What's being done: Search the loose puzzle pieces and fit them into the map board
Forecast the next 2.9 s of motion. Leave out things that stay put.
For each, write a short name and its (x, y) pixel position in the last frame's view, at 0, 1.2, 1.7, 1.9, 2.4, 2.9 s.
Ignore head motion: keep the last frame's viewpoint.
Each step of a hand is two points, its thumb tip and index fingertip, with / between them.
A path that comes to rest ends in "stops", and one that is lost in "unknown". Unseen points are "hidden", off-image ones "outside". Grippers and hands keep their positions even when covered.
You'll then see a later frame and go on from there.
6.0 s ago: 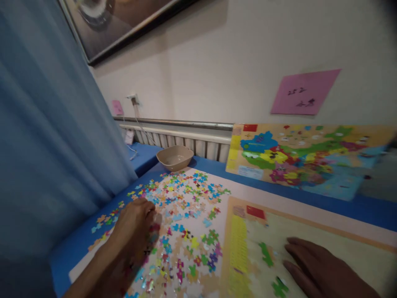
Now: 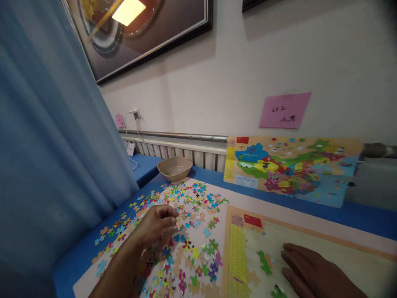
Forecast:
left hand: (178, 219)/(176, 218) (177, 218)/(177, 219) (151, 218)/(153, 217) (154, 220)/(157, 221) (154, 217)/(156, 221) (150, 212)/(151, 217)
right hand: (284, 268)/(277, 251) (290, 251)/(283, 251) unknown

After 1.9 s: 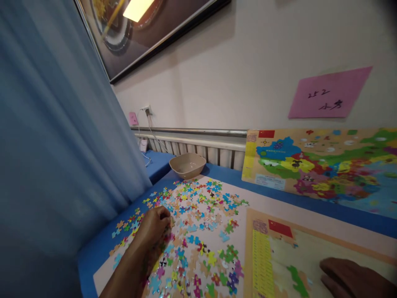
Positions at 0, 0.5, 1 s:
left hand: (167, 219)/(170, 221) (167, 216)/(169, 220) (163, 211)/(164, 216)

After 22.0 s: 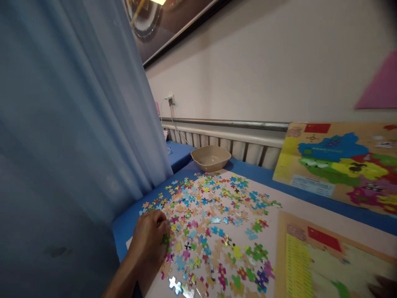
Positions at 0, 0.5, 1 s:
light blue puzzle piece: hidden (310, 284) outside
left hand: (165, 221)/(166, 226) (303, 278)/(286, 269) outside

